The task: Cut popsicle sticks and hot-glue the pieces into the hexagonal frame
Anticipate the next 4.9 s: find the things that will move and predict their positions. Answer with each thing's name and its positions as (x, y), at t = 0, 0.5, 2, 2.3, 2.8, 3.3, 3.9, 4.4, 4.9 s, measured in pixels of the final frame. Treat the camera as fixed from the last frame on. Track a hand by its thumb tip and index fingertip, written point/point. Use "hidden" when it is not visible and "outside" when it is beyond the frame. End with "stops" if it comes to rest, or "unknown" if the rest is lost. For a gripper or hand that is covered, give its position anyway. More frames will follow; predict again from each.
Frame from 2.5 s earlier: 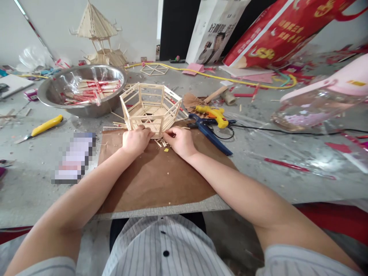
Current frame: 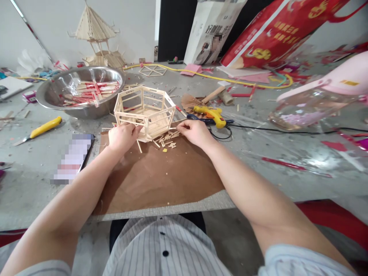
left hand: (140, 126)/(134, 133) (137, 127)/(135, 125) (132, 128)/(138, 121) (132, 126)/(134, 122) (160, 156)/(165, 152) (157, 154)/(162, 151) (160, 151)/(163, 144) (161, 153)/(162, 145) (162, 152)/(163, 149)
right hand: (179, 128)/(178, 130) (179, 132)/(175, 132) (175, 146)/(170, 146) (182, 132)/(179, 133) (180, 138)/(177, 139) (178, 139)/(175, 139) (174, 138)/(169, 135) (173, 140)/(169, 140) (174, 142)/(173, 142)

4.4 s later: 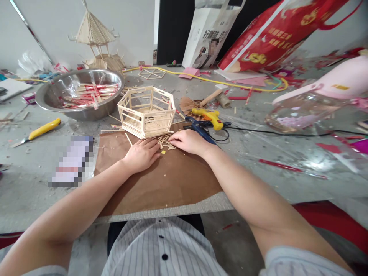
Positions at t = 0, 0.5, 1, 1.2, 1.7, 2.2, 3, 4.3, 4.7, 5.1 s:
left hand: (160, 155)/(161, 146) (160, 154)/(162, 151) (163, 155)/(160, 156) (163, 157)/(161, 157) (162, 156)/(158, 158) (155, 150)/(154, 152) (157, 153)/(155, 154) (156, 152)/(154, 153) (153, 147)/(151, 148) (151, 146)/(150, 146)
right hand: (171, 142)/(167, 142) (172, 144)/(171, 144) (170, 154)/(168, 154) (169, 156)/(167, 157) (177, 136)/(172, 136) (171, 140)/(164, 134) (188, 129)/(179, 128) (170, 141)/(164, 144) (166, 145)/(164, 145) (162, 149)/(163, 148)

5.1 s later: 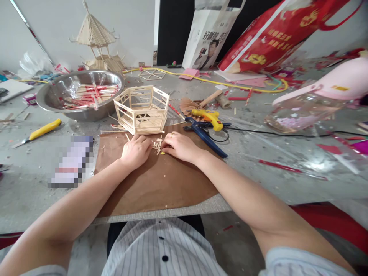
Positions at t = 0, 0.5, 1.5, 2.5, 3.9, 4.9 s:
left hand: (151, 146)/(150, 146) (157, 153)/(152, 153) (155, 151)/(150, 153) (155, 149)/(153, 151) (157, 146)/(158, 146) (159, 144)/(159, 146)
right hand: (162, 150)/(163, 149) (159, 153)/(159, 153) (181, 134)/(179, 136) (175, 150)/(173, 152) (173, 154)/(172, 156) (164, 143)/(164, 144)

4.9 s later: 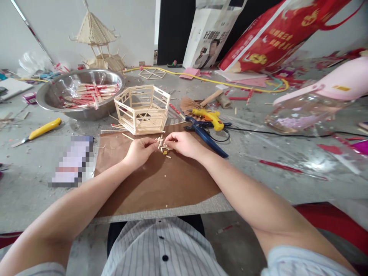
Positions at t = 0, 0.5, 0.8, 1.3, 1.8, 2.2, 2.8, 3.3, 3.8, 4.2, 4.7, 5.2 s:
yellow hot glue gun: (210, 116) (208, 114) (214, 102) (194, 114) (187, 123) (184, 126) (183, 127) (183, 127) (183, 127) (182, 127) (183, 126) (210, 103)
short wooden stick piece: (158, 141) (157, 141) (156, 141) (154, 136) (151, 134) (151, 133) (151, 134) (151, 134) (151, 134) (152, 134) (152, 135) (155, 137)
left hand: (160, 144)/(160, 145) (157, 144)/(158, 145) (157, 144)/(157, 144) (155, 139)/(155, 143) (154, 137)/(153, 141) (154, 137)/(153, 140) (154, 136)/(153, 140) (154, 137)/(152, 141) (154, 137)/(152, 142) (153, 138)/(153, 142) (154, 138)/(152, 144) (157, 140)/(155, 146)
right hand: (165, 142)/(165, 144) (210, 118)/(217, 120) (216, 107)/(216, 112) (191, 132)/(187, 130) (179, 137)/(180, 131) (177, 140)/(178, 131) (176, 140)/(177, 132) (176, 139)/(176, 132) (175, 139)/(176, 132) (176, 139)/(176, 132) (176, 138)/(176, 132) (199, 114)/(202, 117)

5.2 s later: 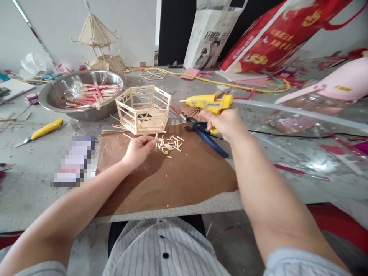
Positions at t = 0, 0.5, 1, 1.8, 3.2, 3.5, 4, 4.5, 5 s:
yellow hot glue gun: (211, 103) (215, 116) stops
short wooden stick piece: (156, 137) (157, 138) (158, 138) (158, 137) (159, 138) (159, 138) (159, 138) (162, 146) (163, 145)
short wooden stick piece: hidden hidden hidden (163, 136) (161, 139) (161, 138) (161, 138) (163, 146) (164, 145)
left hand: (158, 140)/(156, 146) (158, 141)/(157, 146) (159, 142)/(158, 146) (159, 141)/(159, 144) (162, 143)/(161, 146) (162, 143)/(160, 146) (162, 143)/(160, 146) (163, 149)/(161, 151) (163, 149)/(161, 151)
right hand: (200, 114)/(203, 117) (215, 118)/(219, 121) (180, 138)/(179, 140) (163, 137)/(165, 140) (161, 138)/(163, 140) (160, 138)/(163, 140) (163, 135)/(163, 139) (202, 118)/(204, 119) (219, 122)/(227, 121)

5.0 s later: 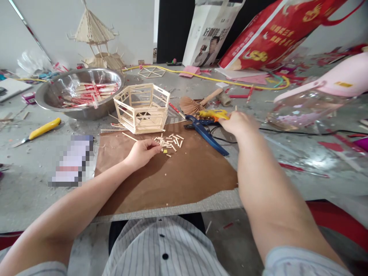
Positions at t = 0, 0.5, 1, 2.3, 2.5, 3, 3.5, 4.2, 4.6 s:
yellow hot glue gun: (216, 116) (232, 87) (208, 112) (185, 129) (185, 129) (195, 125) (190, 128) stops
left hand: (162, 147)/(160, 150) (162, 148)/(160, 150) (161, 148)/(160, 150) (161, 149)/(161, 150) (161, 148)/(160, 150) (153, 144)/(155, 144) stops
right hand: (219, 120)/(226, 119) (220, 104)/(223, 101) (199, 120)/(199, 114) (185, 135)/(187, 130) (184, 135)/(187, 130) (191, 139)/(187, 130) (187, 142)/(181, 133) stops

